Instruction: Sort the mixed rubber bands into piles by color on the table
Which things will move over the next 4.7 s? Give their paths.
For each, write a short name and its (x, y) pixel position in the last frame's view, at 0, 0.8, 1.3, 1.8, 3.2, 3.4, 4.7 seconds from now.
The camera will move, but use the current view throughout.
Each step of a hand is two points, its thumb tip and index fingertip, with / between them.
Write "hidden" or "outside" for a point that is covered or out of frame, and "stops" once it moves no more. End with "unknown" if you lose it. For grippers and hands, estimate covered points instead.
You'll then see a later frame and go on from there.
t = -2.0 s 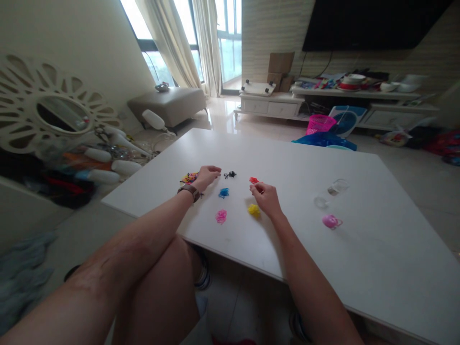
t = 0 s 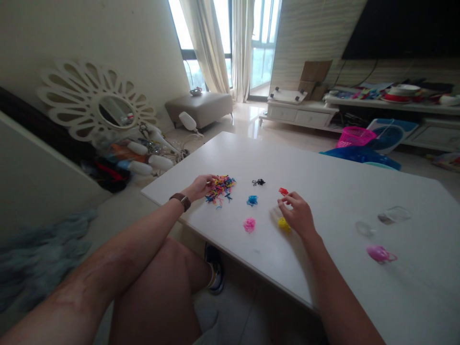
left hand: (215, 181)/(216, 178) (211, 179)/(212, 172) (221, 175)/(216, 174) (226, 192)/(225, 191) (234, 198)/(231, 198) (228, 175)/(233, 189) (233, 202)/(230, 203)

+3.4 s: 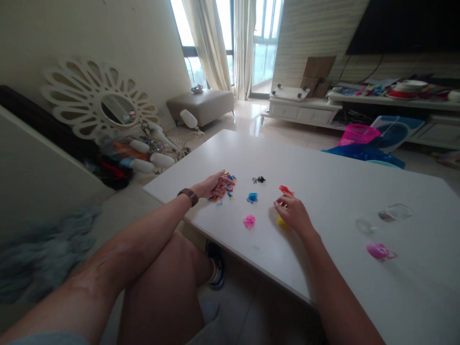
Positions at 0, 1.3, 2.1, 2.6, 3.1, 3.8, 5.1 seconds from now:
yellow rubber band: hidden hidden (260, 199) (265, 198) (257, 190) hidden hidden
left hand: (228, 172)/(233, 186) (233, 200)/(231, 200) (259, 205)/(255, 203) (261, 205)/(261, 201) (255, 194)/(253, 192) (261, 193)/(260, 195) (267, 203)/(265, 205)
right hand: (275, 203)/(276, 208) (275, 203)/(275, 208) (264, 207)/(262, 203) (267, 205)/(266, 206) (270, 203)/(267, 201) (271, 202)/(268, 202) (272, 201)/(273, 198)

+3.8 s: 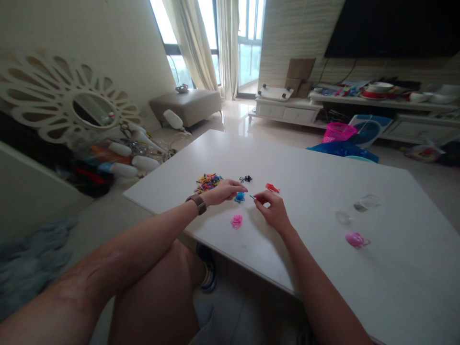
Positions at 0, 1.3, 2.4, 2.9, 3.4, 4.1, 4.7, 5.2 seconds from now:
blue rubber band: (252, 196) (256, 200) (258, 198) (259, 198) (258, 198) (257, 196) (238, 197) hidden
left hand: (247, 193)/(246, 194) (253, 202)/(251, 204) (258, 197)/(258, 198) (259, 197)/(258, 198) (256, 196)/(256, 199) (254, 197)/(255, 199) (236, 196)/(236, 197) (248, 180)/(251, 195)
right hand: (256, 201)/(254, 200) (258, 200)/(259, 196) (258, 196)/(262, 195) (259, 195)/(263, 195) (258, 195)/(262, 196) (259, 198)/(258, 199) stops

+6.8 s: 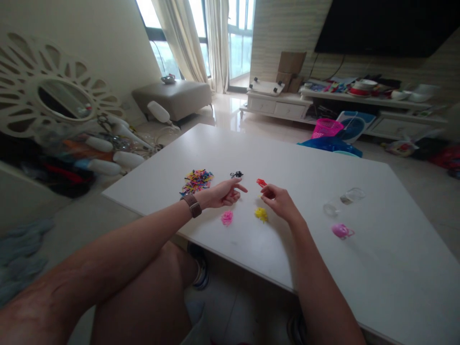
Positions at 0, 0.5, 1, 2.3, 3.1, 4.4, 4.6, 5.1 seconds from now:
yellow rubber band: (262, 196) (262, 210) hidden (261, 214) (261, 214) hidden hidden hidden
left hand: (242, 180)/(246, 191) (238, 179)/(243, 187) (256, 190)/(253, 202) (235, 184)/(237, 192) (246, 206)/(247, 211) (209, 184)/(210, 184) (199, 189)/(200, 187) (200, 194)/(203, 192)
right hand: (263, 197)/(262, 196) (264, 207)/(263, 211) (245, 206)/(243, 206) (268, 186)/(265, 186) (266, 187)/(262, 188) (268, 189)/(266, 186) stops

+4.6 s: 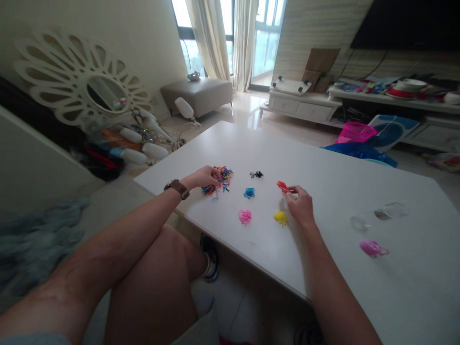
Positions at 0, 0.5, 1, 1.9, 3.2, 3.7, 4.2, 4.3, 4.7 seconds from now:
black rubber band: hidden hidden hidden hidden (260, 198) (262, 198) (262, 198) (262, 197) (251, 177)
left hand: (219, 185)/(220, 183) (220, 190)/(222, 188) (223, 183)/(219, 183) (228, 193)/(229, 192) (261, 202)/(261, 198) (259, 201)/(260, 197) (259, 199)/(260, 197) (259, 200)/(259, 197) (251, 182)/(250, 180)
right hand: (288, 193)/(287, 190) (287, 193)/(286, 191) (287, 193)/(285, 192) (287, 194)/(284, 194) (262, 202)/(260, 201) (266, 200)/(265, 201) (267, 200)/(266, 201) (267, 200)/(265, 202) (267, 198)/(264, 195)

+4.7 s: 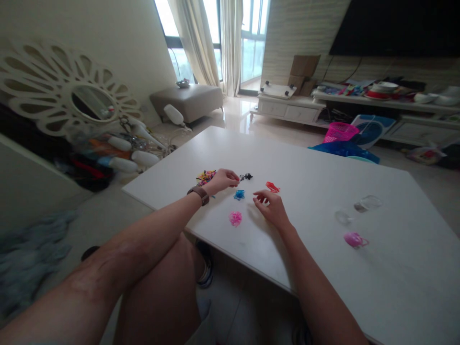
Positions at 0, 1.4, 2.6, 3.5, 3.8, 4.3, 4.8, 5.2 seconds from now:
red rubber band: hidden (260, 192) (280, 189) (273, 186) stops
pink rubber band: hidden hidden (258, 194) (257, 196) (256, 195) (233, 210) (236, 214) (234, 218)
left hand: (241, 184)/(240, 182) (255, 196)/(256, 189) (257, 199)/(259, 194) (259, 197)/(260, 196) (257, 197)/(257, 196) (232, 211)/(234, 210) (232, 219)/(237, 214) (219, 191)/(220, 190)
right hand: (255, 199)/(253, 196) (262, 194)/(261, 191) (285, 192)/(284, 194) (259, 197)/(258, 198) (262, 196)/(262, 199) stops

